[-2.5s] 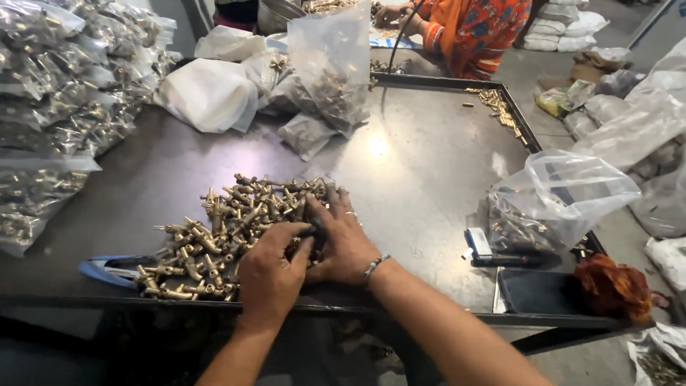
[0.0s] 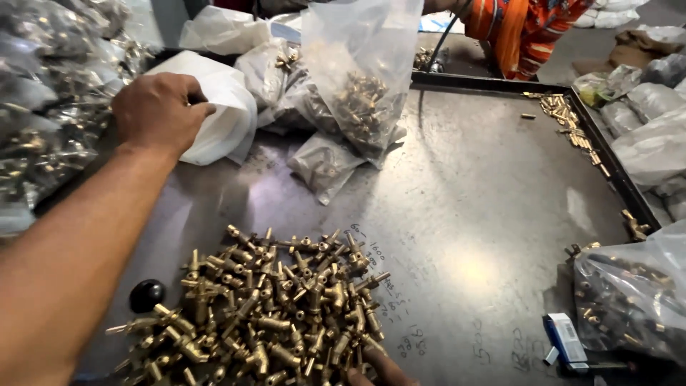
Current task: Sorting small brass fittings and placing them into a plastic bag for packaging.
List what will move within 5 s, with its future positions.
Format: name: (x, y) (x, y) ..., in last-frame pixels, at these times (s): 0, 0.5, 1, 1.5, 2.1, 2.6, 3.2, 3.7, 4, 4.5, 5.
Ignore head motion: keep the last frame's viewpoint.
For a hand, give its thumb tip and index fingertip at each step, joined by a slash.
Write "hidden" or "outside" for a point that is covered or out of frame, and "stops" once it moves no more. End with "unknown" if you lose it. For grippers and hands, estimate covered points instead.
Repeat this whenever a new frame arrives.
clear plastic bag: (209, 107) (204, 108) (215, 120) (262, 178) outside outside (573, 385) (524, 363) (522, 381) (515, 354) (572, 302)
left hand: (214, 108)/(201, 99) (227, 111)/(215, 102) (225, 131)/(218, 122) (287, 113)/(281, 120) outside outside (486, 342)/(488, 331) outside/(510, 356) (469, 371)/(470, 346) (371, 379)/(375, 355) outside/(388, 350)

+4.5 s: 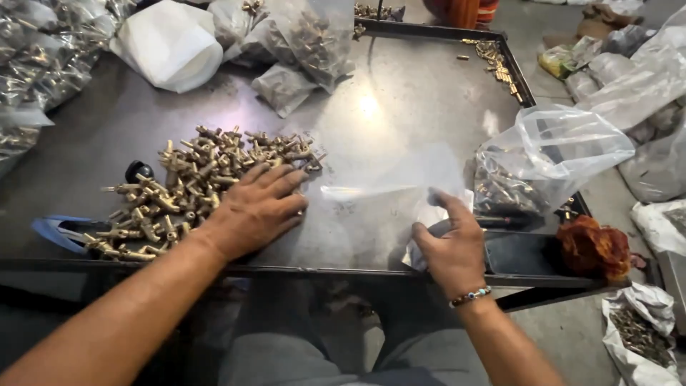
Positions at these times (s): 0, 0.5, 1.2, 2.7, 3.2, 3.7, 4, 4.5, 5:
clear plastic bag: (394, 198) (438, 166) (457, 190) (422, 200) (408, 201) (420, 204) (424, 208) (424, 202) (427, 201)
handful of brass fittings: hidden (298, 197) (346, 226) (373, 229) (359, 182) (391, 213) (392, 217) (395, 218) (396, 211)
left hand: (296, 219)/(298, 201) (300, 233)/(308, 199) (298, 221)/(291, 198) (377, 247)/(385, 209) (381, 185)/(374, 152) (377, 200)/(375, 164) (377, 212)/(367, 196) (374, 226)/(375, 201) (373, 175)/(366, 175)
right hand: (416, 224)/(430, 192) (460, 175)/(477, 143) (423, 223)/(450, 188) (416, 220)/(427, 176) (402, 227)/(412, 172) (403, 227)/(416, 177) (404, 228)/(418, 179) (408, 228)/(425, 175) (414, 226)/(436, 170)

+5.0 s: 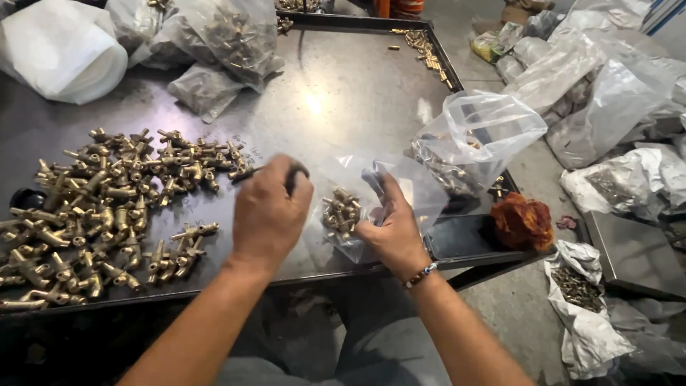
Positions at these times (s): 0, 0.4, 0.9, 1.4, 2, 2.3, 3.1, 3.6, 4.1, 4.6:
clear plastic bag: (370, 198) (376, 197) (367, 183) (366, 177) (371, 181) (374, 181) (374, 182) (372, 181) (345, 192) (343, 173)
handful of brass fittings: (341, 211) (343, 210) (345, 205) (359, 200) hidden hidden hidden hidden hidden hidden
handful of brass fittings: (177, 253) (177, 253) (177, 253) (177, 253) (177, 253) (177, 253) (177, 253) (259, 236) (265, 238) (305, 191)
left hand: (309, 177)/(304, 178) (321, 205)/(318, 198) (311, 162)/(303, 165) (230, 208)/(226, 170) (201, 245)/(201, 205) (209, 261)/(219, 230) (244, 185)/(250, 164) (274, 235)/(258, 203) (281, 257)/(286, 216) (323, 208)/(331, 177)
right hand: (361, 224)/(377, 165) (361, 224)/(372, 173) (366, 215)/(385, 160) (380, 194)/(394, 123) (368, 224)/(398, 176) (368, 223)/(399, 174) (369, 221)/(400, 171) (368, 221)/(399, 169) (362, 215)/(384, 150) (354, 204)/(365, 118)

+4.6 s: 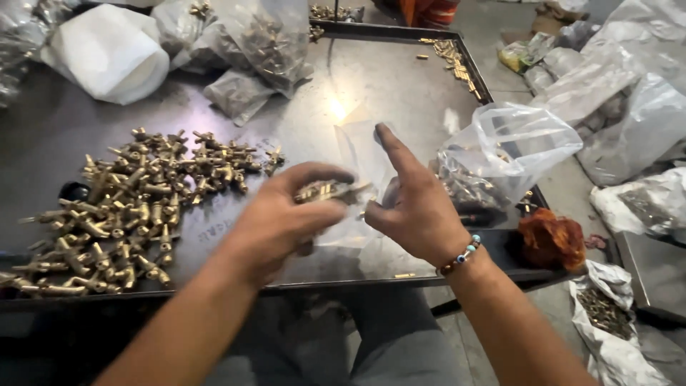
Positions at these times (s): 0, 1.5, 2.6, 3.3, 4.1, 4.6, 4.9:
clear plastic bag: (359, 177) (409, 131) (342, 180) (365, 181) stops
handful of brass fittings: hidden hidden hidden (279, 232) (287, 243) stops
left hand: (339, 212)/(347, 181) (356, 120)/(358, 121) (235, 221)/(235, 191) (233, 246)/(236, 220) (280, 262)/(266, 218) (275, 259)/(266, 225) (286, 219)/(274, 194)
right hand: (369, 208)/(383, 123) (457, 131)/(465, 76) (367, 200)/(367, 131) (374, 219)/(401, 165) (372, 220)/(398, 164) (372, 218)/(397, 165) (373, 219)/(403, 162)

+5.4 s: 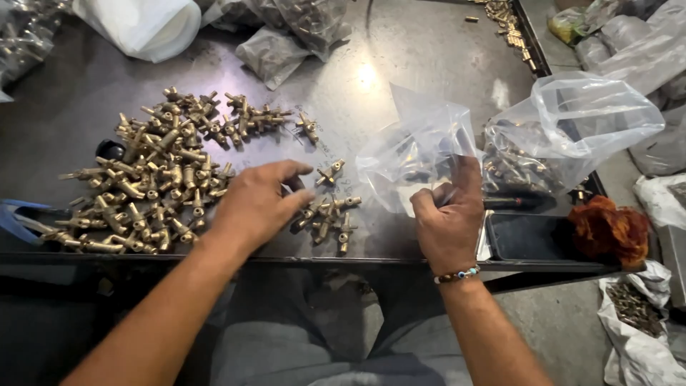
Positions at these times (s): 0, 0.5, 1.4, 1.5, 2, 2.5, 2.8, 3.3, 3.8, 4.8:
clear plastic bag: (416, 153) (417, 152) (393, 138) (400, 136) (432, 138) (409, 159) (408, 163) (411, 165) (411, 164) (430, 130)
handful of brass fittings: (329, 212) (338, 208) (304, 188) (361, 163) hidden hidden hidden hidden hidden hidden
handful of brass fittings: hidden hidden hidden hidden hidden (280, 192) (303, 191) (308, 199) (325, 199) (433, 142)
left hand: (311, 196)/(308, 169) (363, 245)/(356, 197) (332, 185)/(333, 169) (381, 150)/(380, 132) (286, 153)/(285, 118) (269, 224)/(274, 151) (235, 222)/(231, 177) (280, 194)/(290, 169) (346, 223)/(335, 188) (446, 124)/(430, 101)
right hand: (418, 192)/(457, 138) (426, 183)/(457, 122) (423, 174)/(438, 85) (419, 175)/(436, 76) (447, 170)/(490, 87) (416, 206)/(447, 152) (417, 206)/(447, 152) (419, 206)/(444, 152) (422, 209)/(452, 145) (446, 176)/(467, 80)

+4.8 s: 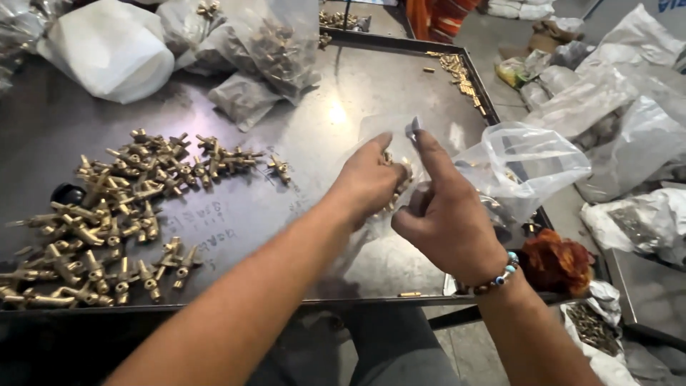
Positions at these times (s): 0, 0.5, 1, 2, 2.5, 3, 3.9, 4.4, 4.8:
clear plastic bag: (388, 172) (398, 181) (392, 197) (394, 199) (368, 190) (371, 191) (392, 187) (368, 211) (364, 211)
handful of brass fittings: (225, 161) (216, 156) (272, 200) (313, 200) (308, 229) (314, 247) hidden hidden hidden
left hand: (405, 164)/(390, 143) (252, 142)/(239, 111) (265, 232)/(270, 167) (326, 229)/(324, 164) (319, 242)/(334, 212) (321, 264)/(334, 234) (257, 168)/(258, 138) (166, 300)/(170, 223) (134, 280)/(150, 215)
right hand: (405, 214)/(418, 128) (411, 218)/(458, 165) (401, 235)/(437, 188) (401, 233)/(438, 181) (402, 219)/(421, 150) (398, 219)/(414, 150) (406, 213)/(442, 147) (379, 251)/(409, 194) (375, 251)/(407, 193)

